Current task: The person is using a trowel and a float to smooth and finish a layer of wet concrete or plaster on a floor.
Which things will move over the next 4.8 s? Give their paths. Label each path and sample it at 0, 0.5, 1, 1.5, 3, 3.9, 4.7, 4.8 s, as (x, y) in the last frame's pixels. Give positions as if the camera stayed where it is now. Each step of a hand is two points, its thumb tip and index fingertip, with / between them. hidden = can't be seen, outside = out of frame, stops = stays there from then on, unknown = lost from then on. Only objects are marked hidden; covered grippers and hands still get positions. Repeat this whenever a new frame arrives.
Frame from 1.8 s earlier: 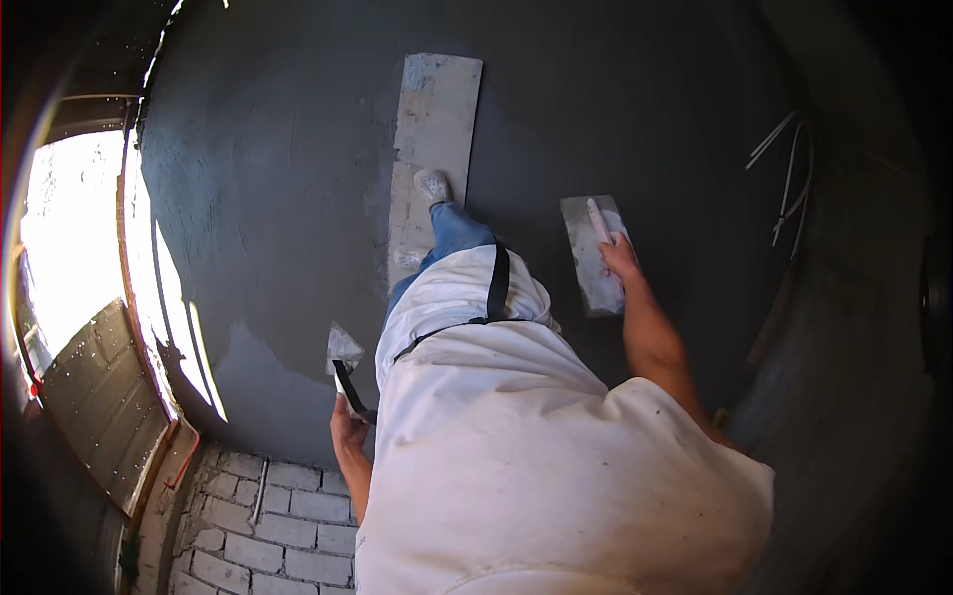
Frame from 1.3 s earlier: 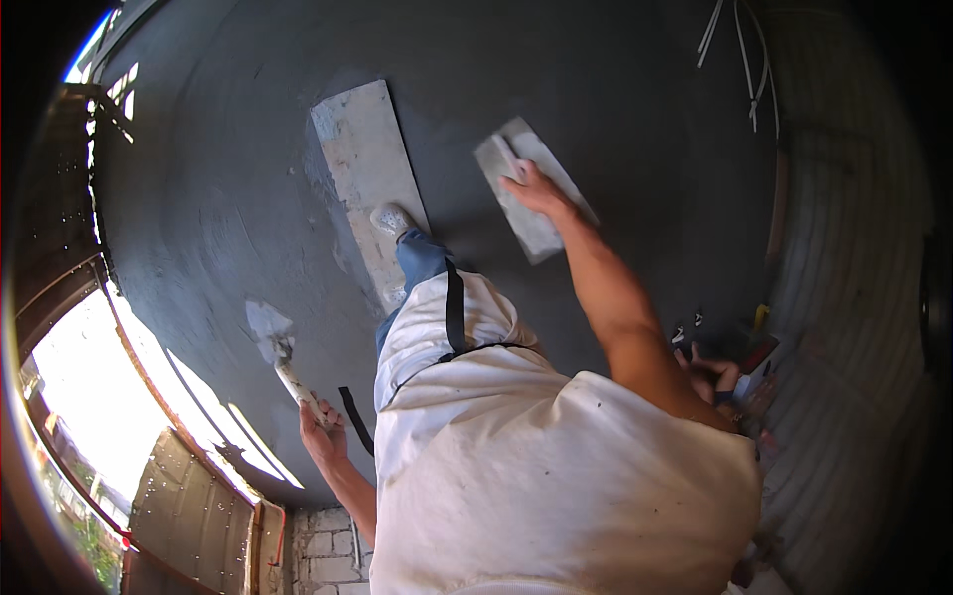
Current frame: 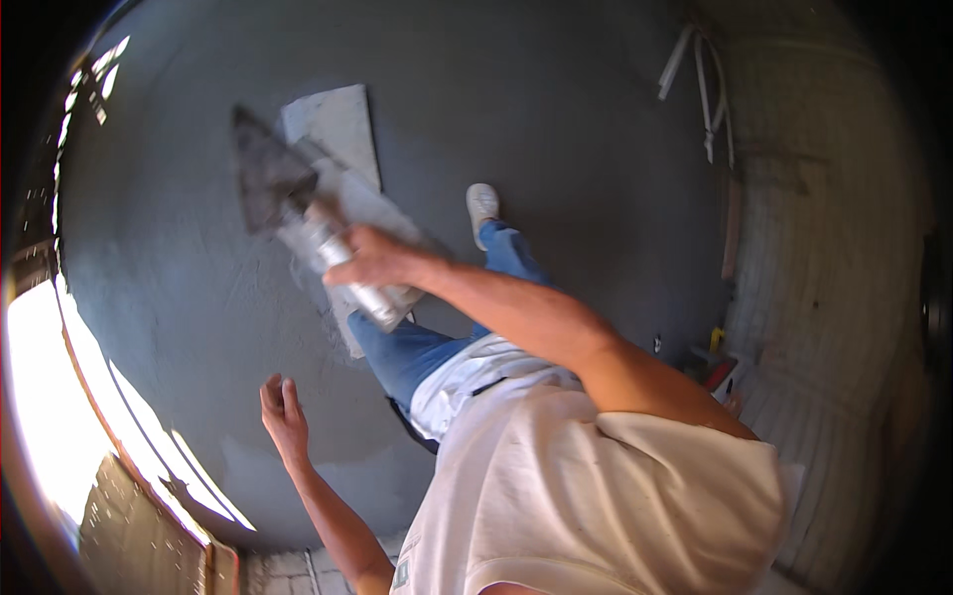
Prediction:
pointed trowel with white handle: (305, 216) (465, 83) (513, 77) (490, 117) (500, 85) (497, 71) stops
rectangular finishing float: (357, 238) (474, 104) (502, 96) (470, 134) (477, 102) (471, 91) stops
long worn plywood board: (334, 156) (334, 156) (334, 156) (334, 156) (402, 202) (440, 207) (434, 200) (417, 195)
left hand: (286, 378)/(281, 374) (398, 307)/(386, 312) (422, 249)/(429, 254) (387, 251)/(395, 243) (437, 242)/(426, 243) (479, 240)/(472, 240) (469, 258)/(482, 246) (469, 258)/(486, 250)
right hand: (334, 277)/(342, 268) (475, 121)/(472, 122) (508, 104)/(502, 104) (487, 136)/(480, 136) (504, 113)/(495, 112) (511, 102)/(498, 100) (516, 104)/(507, 102) (515, 105)/(506, 104)

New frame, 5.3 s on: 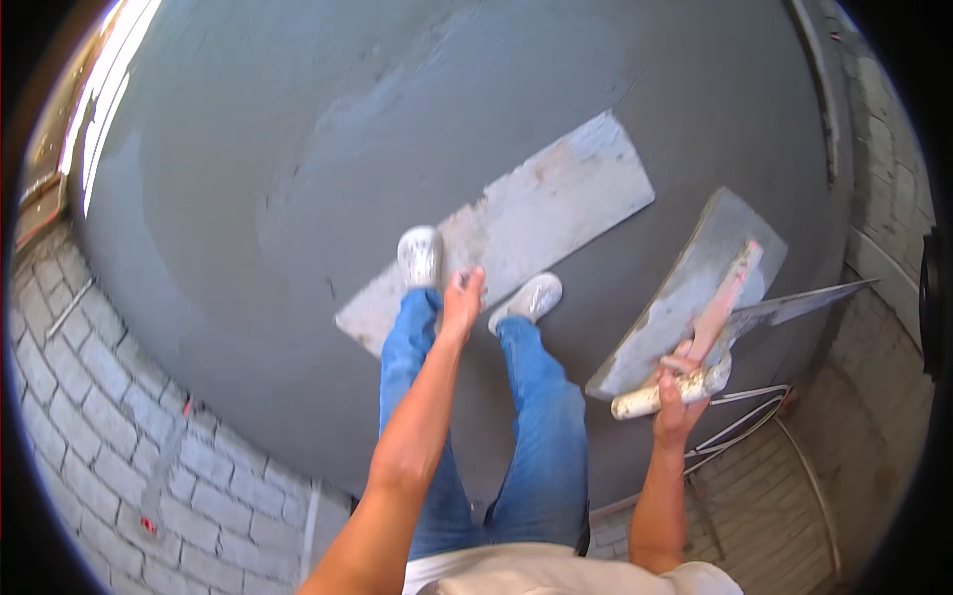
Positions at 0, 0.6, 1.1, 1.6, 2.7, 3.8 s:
pointed trowel with white handle: (733, 336) (390, 190) (344, 225) (368, 270) (373, 277) (392, 289)
rectangular finishing float: (700, 302) (480, 187) (520, 113) (487, 110) (407, 155) (407, 155)
left hand: (484, 272)/(478, 271) (447, 273)/(430, 253) (378, 254)/(376, 255) (398, 290)/(396, 293) (398, 269)/(392, 273) (416, 282)/(407, 285)
right hand: (669, 382)/(670, 362) (431, 293)/(446, 249) (539, 129)/(538, 117) (485, 105)/(482, 91) (420, 213)/(412, 219) (436, 221)/(436, 219)

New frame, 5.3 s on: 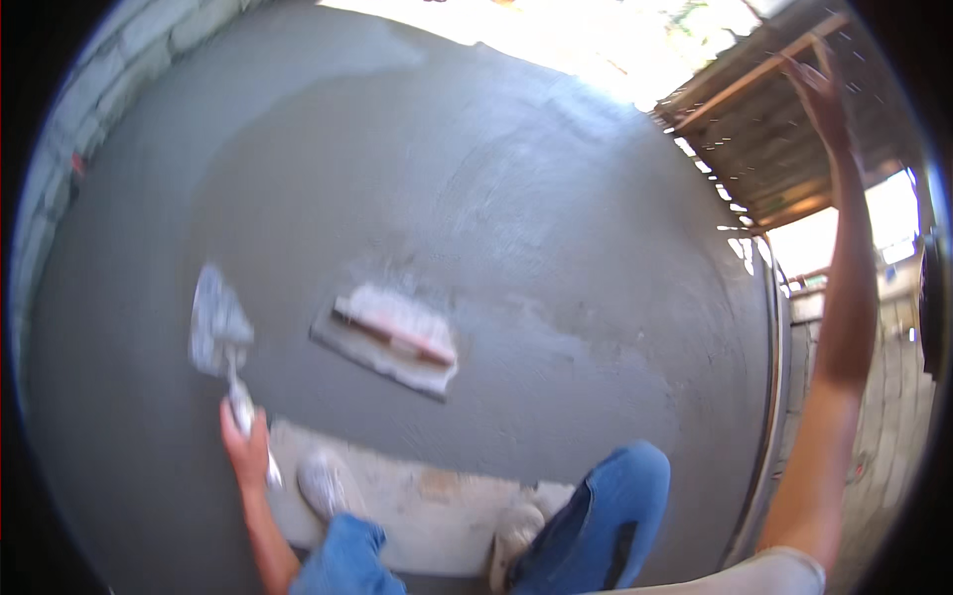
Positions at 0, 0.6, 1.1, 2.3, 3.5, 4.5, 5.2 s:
pointed trowel with white handle: (228, 357) (240, 438) (225, 407) (175, 448) (155, 442) (172, 441) (229, 388)
rectangular finishing float: (387, 339) (388, 333) (340, 353) (356, 282) (238, 315) (237, 412) (224, 342)
left hand: (260, 410)/(241, 391) (264, 490)/(245, 472) (229, 473)/(211, 445) (192, 504)/(178, 476) (173, 489)/(159, 471) (198, 497)/(182, 479) (259, 459)/(229, 415)
right hand: (790, 66)/(794, 39) (409, 336)/(402, 314) (365, 362)/(344, 336) (364, 274)/(370, 251) (239, 319)/(228, 305) (215, 422)/(211, 423) (219, 325)/(215, 317)

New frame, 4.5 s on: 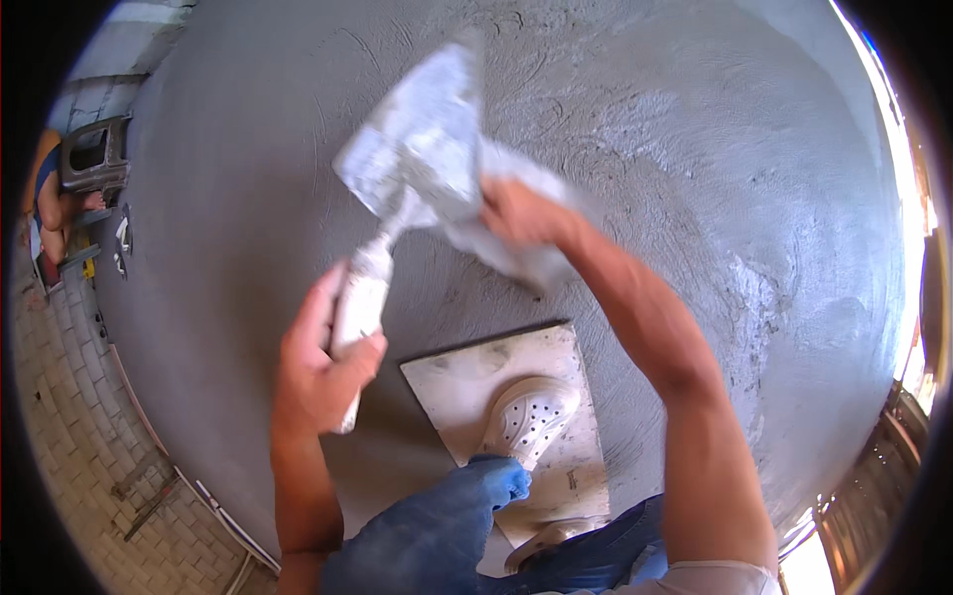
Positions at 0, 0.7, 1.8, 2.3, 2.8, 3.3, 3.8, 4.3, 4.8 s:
pointed trowel with white handle: (399, 201) (675, 336) (433, 227) (430, 283) (423, 264) (415, 248) (377, 232) (383, 222) (372, 236)
rectangular finishing float: (514, 216) (604, 143) (641, 257) (642, 249) (622, 121) (597, 180) (512, 167) (725, 147) (642, 206)
left hand: (376, 340)/(360, 269) (586, 445)/(624, 359) (428, 327)/(404, 305) (431, 377)/(408, 356) (430, 358)/(412, 337) (424, 347)/(408, 332) (411, 321)/(398, 318) (410, 314)/(399, 310) (407, 310)/(397, 315)
right hand: (473, 200)/(460, 188) (621, 122)/(614, 100) (667, 273)/(659, 243) (670, 263)/(668, 231) (638, 97)/(647, 79) (612, 164)/(618, 142) (500, 154)/(497, 139) (753, 115)/(763, 116) (655, 213)/(662, 188)

